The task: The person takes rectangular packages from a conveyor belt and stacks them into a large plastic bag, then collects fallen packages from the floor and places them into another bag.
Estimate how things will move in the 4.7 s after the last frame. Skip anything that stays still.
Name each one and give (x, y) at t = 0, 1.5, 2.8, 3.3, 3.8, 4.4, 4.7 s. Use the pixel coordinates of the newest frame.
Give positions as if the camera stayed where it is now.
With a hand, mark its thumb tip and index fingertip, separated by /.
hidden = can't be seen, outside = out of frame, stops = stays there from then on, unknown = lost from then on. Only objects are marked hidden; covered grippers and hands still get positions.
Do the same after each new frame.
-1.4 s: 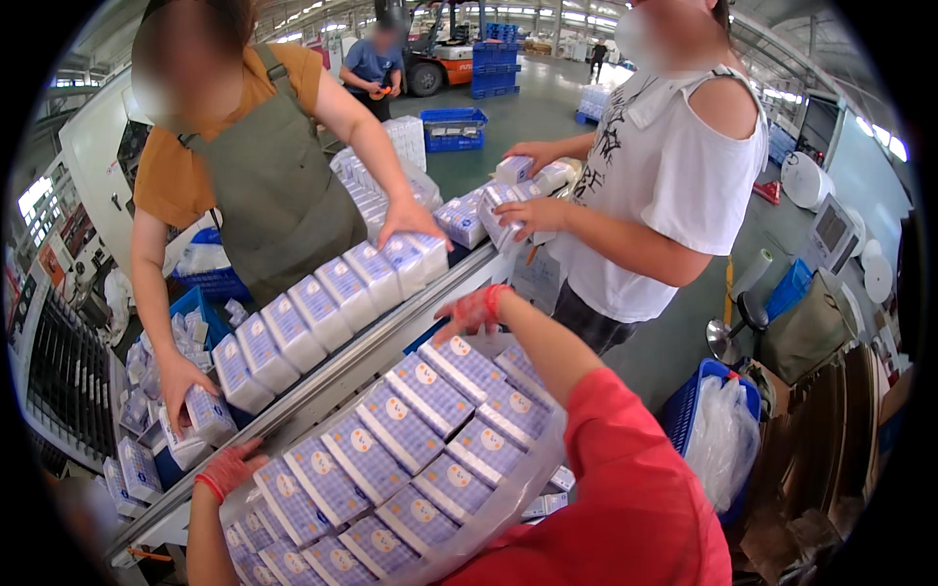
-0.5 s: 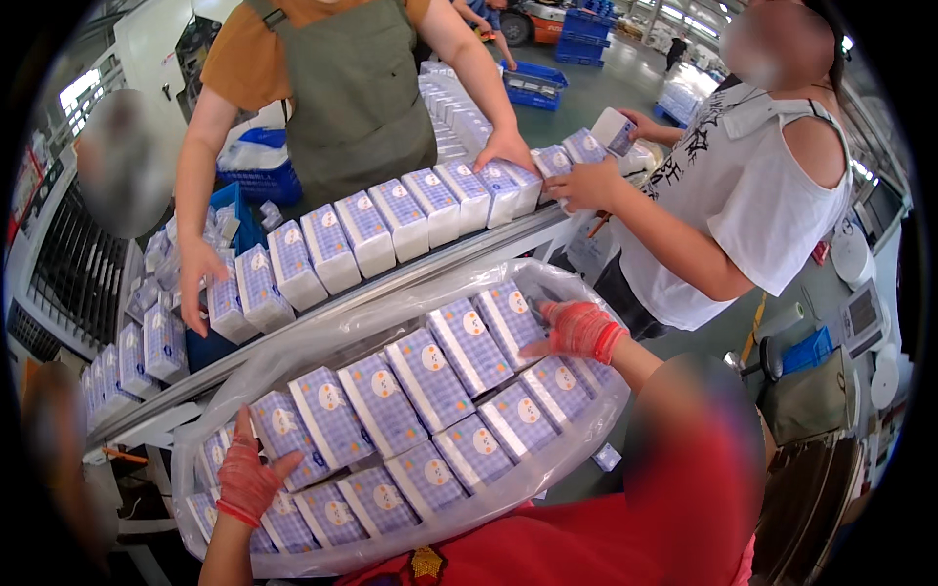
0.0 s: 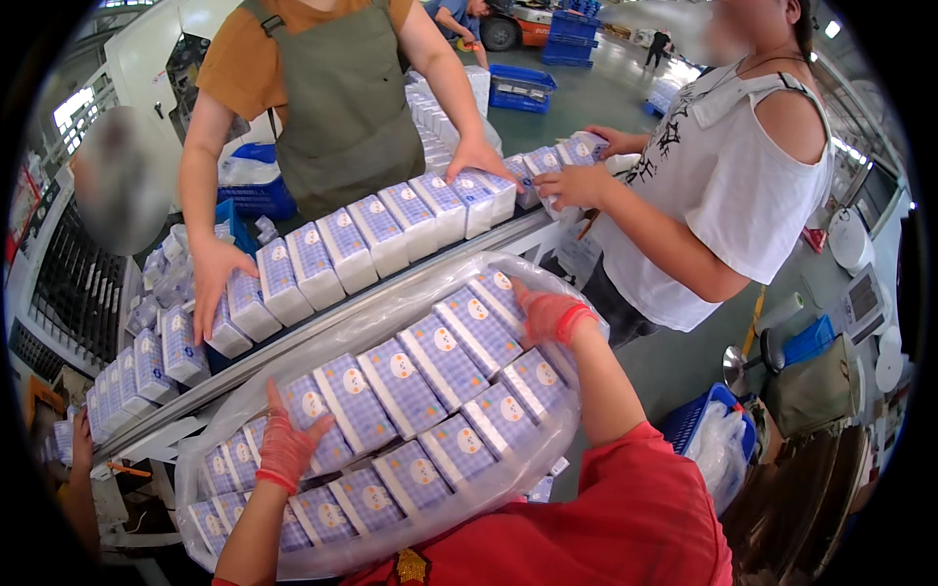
large clear plastic bag: (388, 425) (388, 425) (388, 425) (410, 394) (351, 433) (370, 419) (368, 432)
short row of purple tissue packs: hidden (184, 347) (233, 450) (218, 463) (209, 467) stops
left hand: (328, 430)/(265, 383) (181, 351)/(162, 351) (185, 466)/(194, 455) (189, 440)/(187, 435) (171, 469)/(161, 448) (122, 459)/(118, 454) (172, 529)/(170, 519)
right hand: (526, 344)/(520, 279) (211, 315)/(250, 282) (180, 453)/(185, 428) (181, 461)/(180, 432) (274, 357)/(268, 337) (514, 228)/(520, 215) (571, 311)/(576, 309)

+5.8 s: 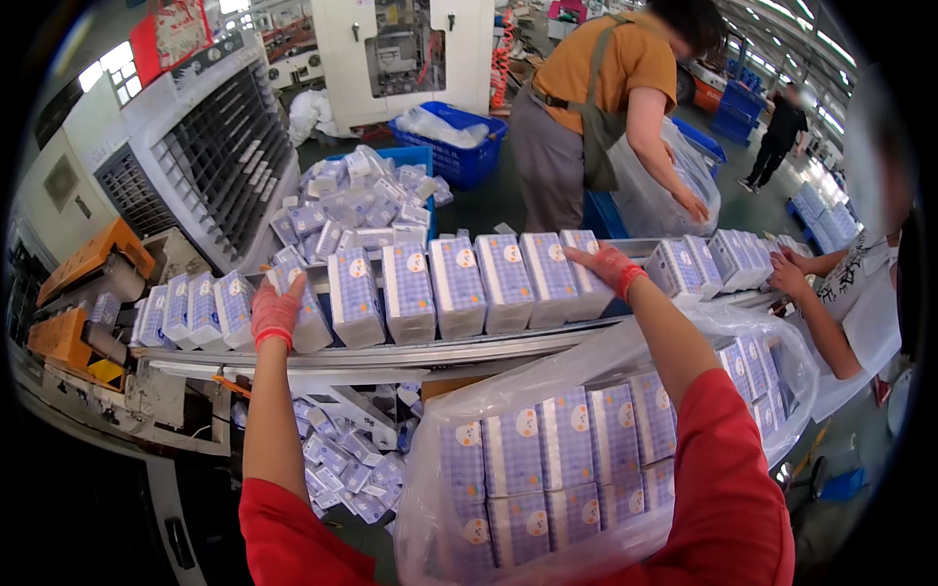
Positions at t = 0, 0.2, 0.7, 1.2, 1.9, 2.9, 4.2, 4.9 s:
large clear plastic bag: (586, 447) (586, 447) (586, 447) (586, 447) (586, 447) (681, 428) (582, 486) (582, 486)
long row of purple tissue packs: (447, 286) (455, 288) (488, 256) (502, 278) (714, 441) (610, 516) stops
small bunch of purple tissue packs: hidden hidden hidden hidden hidden hidden (477, 288) (470, 313)
left hand: (304, 282)/(277, 282) (350, 285)/(322, 264) (371, 267)/(344, 237) (401, 290)/(374, 268) (583, 517)/(553, 474) outside/(578, 578) (421, 285)/(387, 258) (307, 413)/(186, 275)
right hand: (564, 254)/(582, 245) (549, 264)/(562, 251) (582, 251)/(590, 227) (594, 266)/(589, 244) (798, 401)/(788, 379) (846, 348)/(848, 334) (520, 279)/(546, 270) (584, 423)/(713, 212)

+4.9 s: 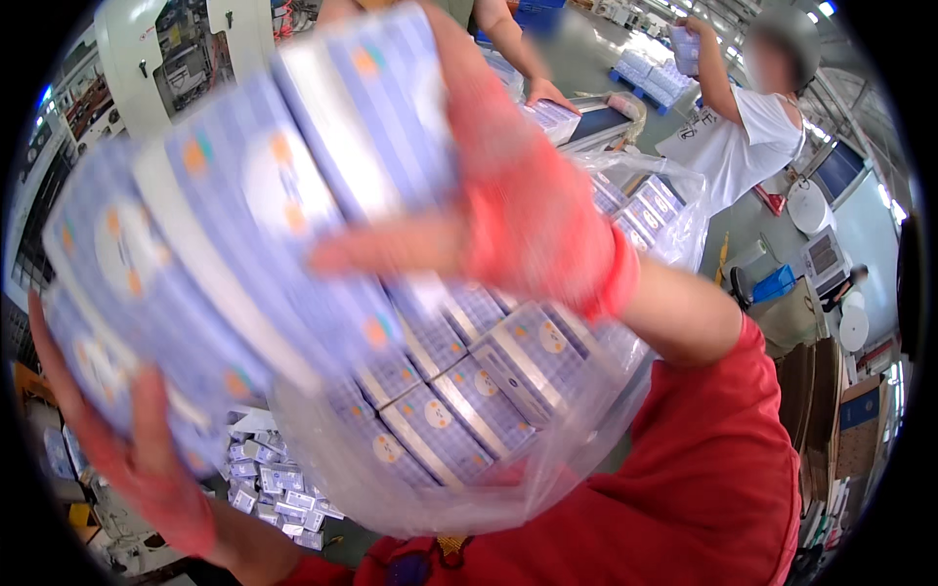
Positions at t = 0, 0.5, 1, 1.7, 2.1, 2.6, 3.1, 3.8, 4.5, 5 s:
large clear plastic bag: (476, 381) (476, 381) (476, 381) (476, 381) (476, 381) (512, 339) (488, 329) (508, 306) stops
small bunch of purple tissue packs: (249, 234) (409, 380) (435, 401) (456, 374) stops
single purple tissue pack: hidden (374, 423) (303, 444) (406, 351) (341, 387) (376, 471) (371, 478) (475, 427) stops
left hand: (139, 360)/(44, 294) (356, 429)/(294, 333) (241, 438)/(190, 357) (340, 392)/(254, 361) (412, 460)/(353, 435) (319, 517)/(300, 498) (295, 494)/(269, 478) (428, 411)/(374, 365) (594, 350)/(562, 294) (582, 326)/(564, 298)
right hand: (338, 258)/(386, 35) (520, 390)/(520, 328) (427, 447)/(350, 380) (331, 267)/(270, 237) (353, 312)/(288, 280) (386, 380)/(302, 375) (371, 475)/(295, 435) (651, 220)/(636, 204) (665, 236)/(664, 185) (652, 189)/(648, 166)

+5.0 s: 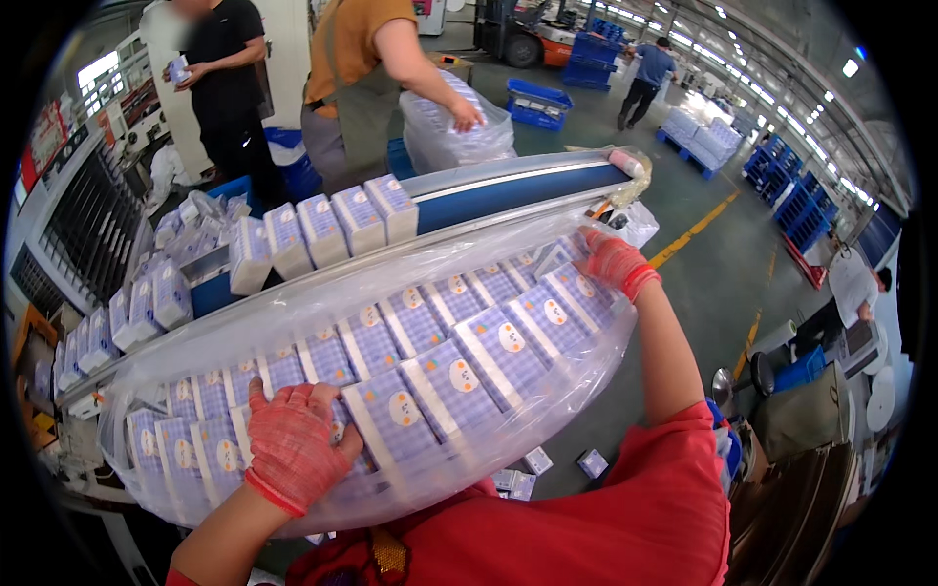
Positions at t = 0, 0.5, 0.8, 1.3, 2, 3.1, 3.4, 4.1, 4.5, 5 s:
large clear plastic bag: (381, 374) (381, 374) (381, 374) (381, 374) (348, 385) (277, 384) (288, 405) stops
purple checked tissue pack: (564, 256) (600, 268) (593, 258) (419, 275) (467, 290) (468, 264) stops
row of six purple tissue packs: hidden hidden hidden hidden hidden (153, 281) (180, 290) (222, 276) (206, 285) (220, 283)
left hand: (346, 432)/(326, 397) (367, 415)/(341, 397) (293, 408)/(267, 367) (183, 443)/(184, 435) (283, 289)/(305, 255) (122, 343)/(125, 313) (97, 330)/(90, 323) (179, 302)/(155, 283) (162, 311)/(138, 287) (180, 297)/(152, 286)
right hand: (578, 266)/(584, 234) (611, 279)/(600, 248) (607, 268)/(597, 239) (448, 301)/(421, 245) (478, 310)/(492, 232) (412, 257)/(428, 212) (259, 216)/(291, 196) (271, 254)/(294, 236) (248, 263)/(277, 235) (248, 257)/(279, 232)

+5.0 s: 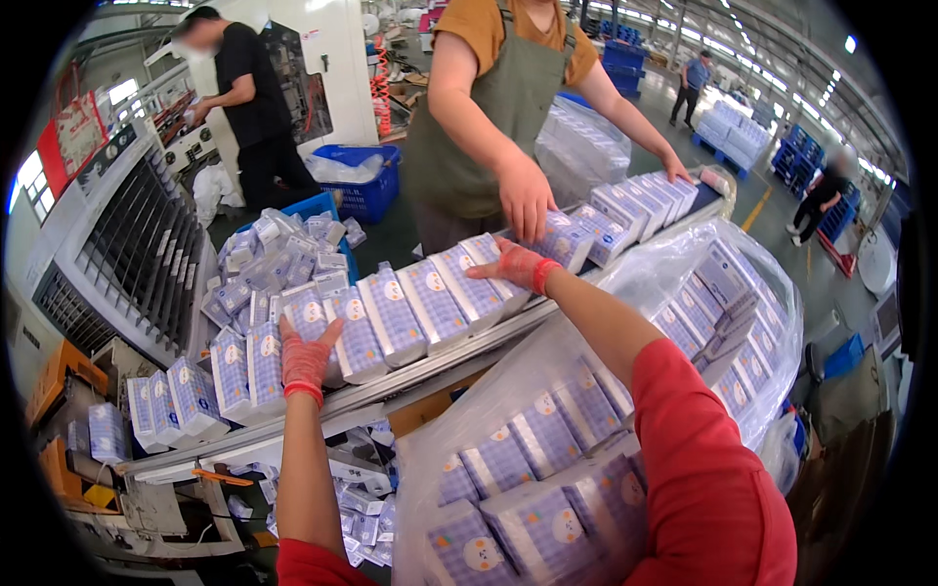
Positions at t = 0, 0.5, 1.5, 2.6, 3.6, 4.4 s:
row of six purple tissue packs: (407, 308) (513, 164) (628, 375) (677, 341) stops
bunch of three purple tissue packs: hidden hidden hidden (383, 317) (415, 201) (499, 390)
left hand: (339, 327)/(280, 313) (315, 174)/(247, 127) (499, 377)/(465, 331) (346, 333)/(289, 318) (371, 269)/(224, 189) (473, 410)/(407, 288)
right hand: (468, 275)/(479, 248) (629, 138)/(612, 92) (692, 356)/(658, 329) (401, 294)/(448, 265) (455, 193)/(526, 125) (467, 339)/(469, 280)

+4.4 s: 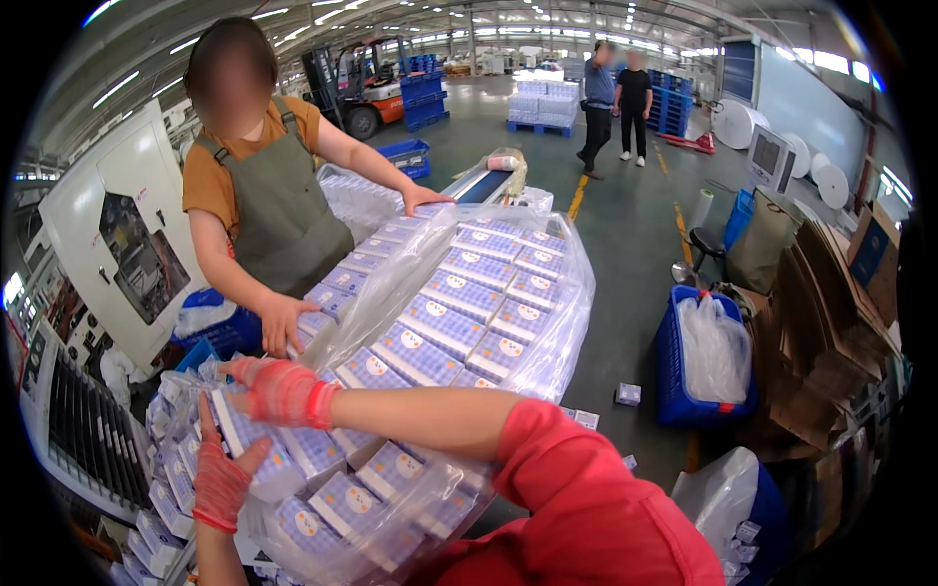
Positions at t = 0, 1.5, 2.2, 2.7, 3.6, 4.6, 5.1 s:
large clear plastic bag: (432, 381) (419, 368) (444, 300) (463, 305) (481, 340) (471, 367) (528, 276)
bunch of three purple tissue packs: (293, 432) (308, 444) (308, 444) (308, 444) hidden hidden hidden
left hand: (265, 447)/(205, 391) (262, 573)/(237, 547) unknown
right hand: (229, 405)/(231, 372) (513, 226)/(527, 205) (542, 186)/(536, 178) (517, 167)/(506, 179) (571, 259)/(538, 226) (480, 191)/(479, 186) (537, 165)/(527, 171)

